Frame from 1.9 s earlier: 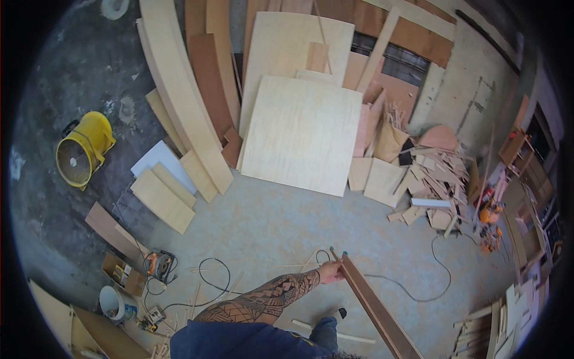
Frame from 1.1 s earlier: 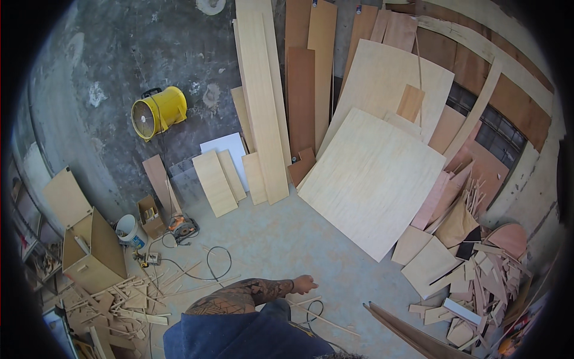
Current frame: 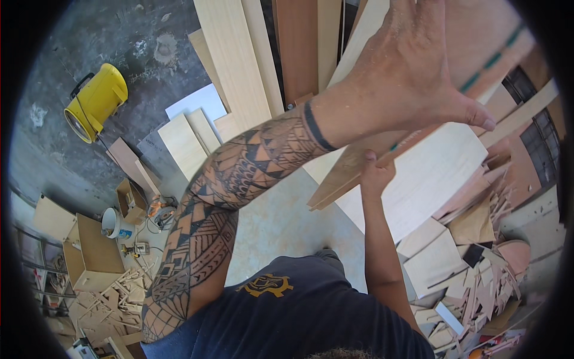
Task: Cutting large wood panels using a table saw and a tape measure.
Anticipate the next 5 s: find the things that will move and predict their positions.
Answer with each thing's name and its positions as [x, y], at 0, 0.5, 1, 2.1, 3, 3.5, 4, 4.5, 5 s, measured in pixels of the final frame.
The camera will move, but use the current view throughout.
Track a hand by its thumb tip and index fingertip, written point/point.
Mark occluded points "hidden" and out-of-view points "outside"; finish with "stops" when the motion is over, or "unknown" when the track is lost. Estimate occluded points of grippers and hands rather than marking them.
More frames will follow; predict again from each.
bundle of long reddish plywood strips: [439, 103] [335, 12] [302, 8] [267, 26] [228, 69] hidden hidden hidden hidden
left hand: [478, 114]/outside [351, 31]/[321, 2] [308, 40]/[295, 28] [281, 97]/[271, 93] [293, 258]/[293, 263] [298, 290]/[301, 290] [276, 352]/[279, 350] outside/[252, 358] outside
right hand: [364, 150]/[368, 148] [318, 97]/[320, 97] [296, 90]/[298, 91] [318, 58]/[312, 61] [283, 32]/[282, 42] [136, 90]/[102, 88] unknown

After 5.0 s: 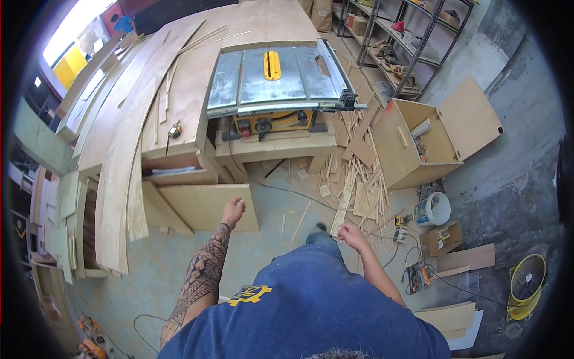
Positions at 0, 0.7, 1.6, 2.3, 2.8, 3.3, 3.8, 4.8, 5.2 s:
metal table saw rip fence: [337, 72] [337, 72] [331, 65] [307, 48] [269, 39] [241, 48] [254, 49] [272, 54] [259, 52]
left hand: [244, 202]/[245, 203] [331, 104]/[328, 101] [339, 93]/[325, 87] [307, 73]/[306, 77] [266, 71]/[270, 74] [233, 81]/[238, 84] [253, 70]/[256, 74] [271, 83]/[266, 82] [256, 82]/[254, 82]
right hand: [337, 230]/[338, 229] [332, 119]/[324, 115] [325, 127]/[325, 132] [336, 90]/[336, 91] [281, 80]/[279, 81] [244, 89]/[243, 92] [262, 70]/[268, 72] [279, 89]/[287, 88] [263, 86]/[276, 79]

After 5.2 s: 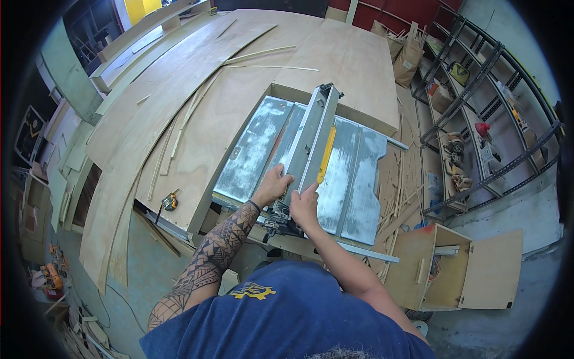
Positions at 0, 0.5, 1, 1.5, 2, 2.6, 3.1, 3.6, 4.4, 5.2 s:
metal table saw rip fence: [310, 145] [329, 167] [332, 171] [332, 171] [332, 171] [332, 171] [332, 171] [329, 170] stops
orange and black tape measure: [170, 202] [170, 202] [170, 202] [170, 202] [186, 199] [296, 231] [262, 151] [274, 151] stops
left hand: [292, 179]/[289, 175] [313, 204]/[306, 185] [260, 245]/[282, 217] [265, 228]/[259, 200] [197, 200]/[188, 188] [299, 237]/[308, 221] [267, 152]/[264, 153] [278, 152]/[276, 152] stops
right hand: [297, 193]/[319, 184] [319, 216]/[331, 207] [322, 268]/[324, 266] [319, 250]/[318, 251] [330, 250]/[324, 250] [314, 240]/[314, 242] [317, 255]/[322, 255] [314, 254]/[325, 254] stops

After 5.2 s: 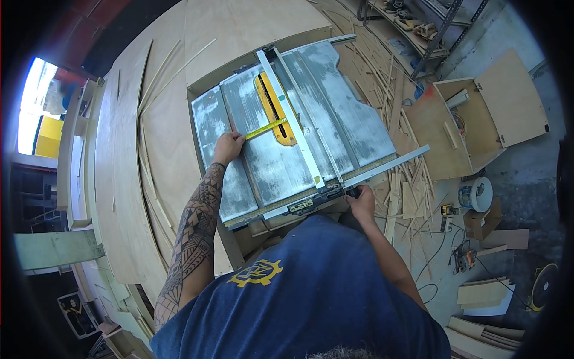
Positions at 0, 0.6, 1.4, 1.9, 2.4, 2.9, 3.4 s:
orange and black tape measure: [238, 140] [237, 140] [237, 139] [238, 140] [227, 150] [200, 257] [203, 256]
left hand: [243, 136]/[240, 137] [243, 137]/[240, 137] [243, 137]/[240, 137] [243, 136]/[241, 137] [232, 148]/[227, 144] [200, 244]/[189, 254] [250, 266]/[224, 266]
right hand: [347, 196]/[359, 189] [346, 197]/[358, 189] [347, 196]/[359, 189] [348, 196]/[359, 189] [363, 192]/[366, 185] [379, 161]/[373, 160] [374, 156]/[370, 155]

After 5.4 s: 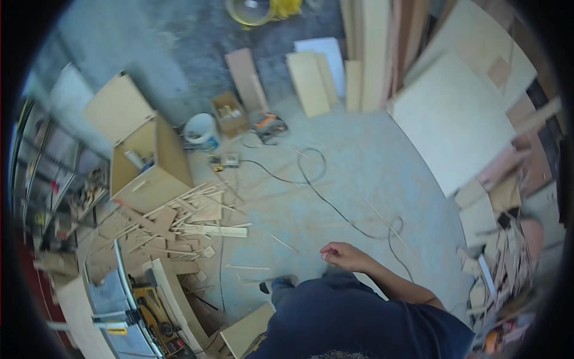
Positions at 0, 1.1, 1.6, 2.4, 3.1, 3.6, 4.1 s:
long pale plywood panel: [375, 49] [375, 49] [375, 49] [385, 11] outside outside [370, 3]
left hand: [235, 345]/[238, 345] [293, 158]/[294, 161] [325, 118]/[326, 121] [381, 27]/[377, 26] [367, 8]/[362, 13] [376, 20]/[377, 27] [402, 22]/[392, 22]
right hand: [320, 259]/[320, 254] [376, 229]/[374, 236] [380, 178]/[380, 185] [424, 129]/[422, 133] [415, 82]/[416, 85] [407, 29]/[403, 27] [395, 12]/[383, 12]

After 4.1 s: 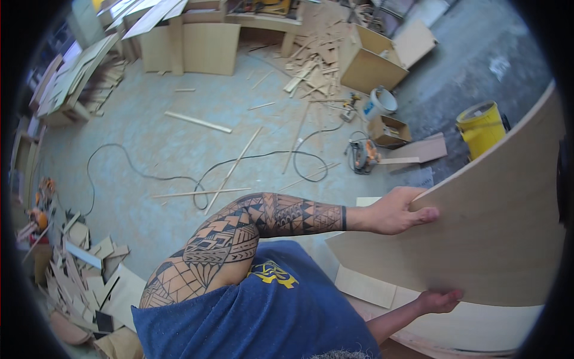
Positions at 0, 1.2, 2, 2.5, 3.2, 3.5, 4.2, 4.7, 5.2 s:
long pale plywood panel: [484, 233] [392, 197] [399, 189] [356, 170] [335, 148] [344, 158] [415, 153] [317, 84] [233, 107]
left hand: [438, 209]/[440, 206] [363, 183]/[364, 172] [300, 96]/[294, 101] [253, 44]/[260, 49] [255, 50]/[263, 49] [307, 67]/[308, 76] [335, 165]/[341, 168] [283, 146]/[295, 145] [231, 154]/[245, 162]
right hand: [463, 292]/[463, 282] [400, 216]/[402, 199] [399, 232]/[400, 222] [404, 238]/[410, 231] [423, 199]/[424, 202] [412, 219]/[413, 220] [359, 232]/[361, 227] [348, 207]/[345, 205] [294, 195]/[300, 213]

